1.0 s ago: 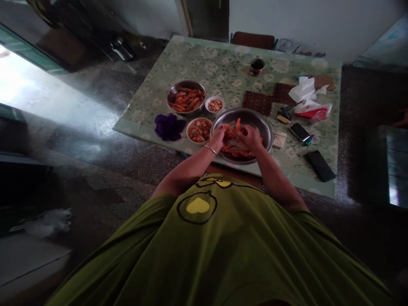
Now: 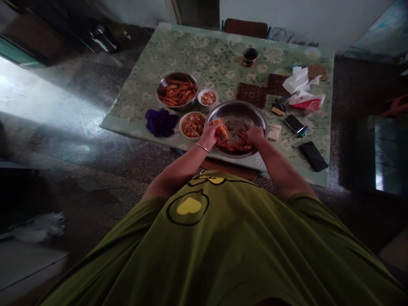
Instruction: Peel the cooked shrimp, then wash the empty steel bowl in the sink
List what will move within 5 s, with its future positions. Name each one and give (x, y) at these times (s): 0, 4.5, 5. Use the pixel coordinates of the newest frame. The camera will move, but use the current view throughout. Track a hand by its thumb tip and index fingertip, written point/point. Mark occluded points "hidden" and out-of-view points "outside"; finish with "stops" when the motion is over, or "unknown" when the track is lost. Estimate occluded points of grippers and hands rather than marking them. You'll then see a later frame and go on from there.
handful of cooked shrimp: (221, 131) (226, 121) (222, 120)
left hand: (224, 121)/(220, 121) (230, 124)/(229, 125) (227, 122)/(224, 121)

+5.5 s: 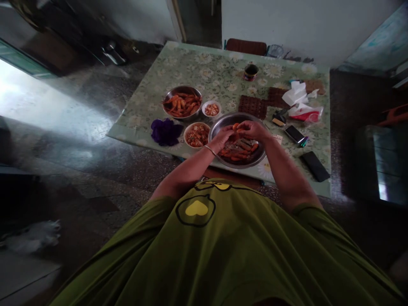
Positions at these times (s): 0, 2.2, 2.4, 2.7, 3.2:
right hand: (236, 132)/(235, 130) (251, 141)/(252, 146) (253, 149)/(252, 151) (249, 148)/(250, 149) (240, 139)/(240, 137)

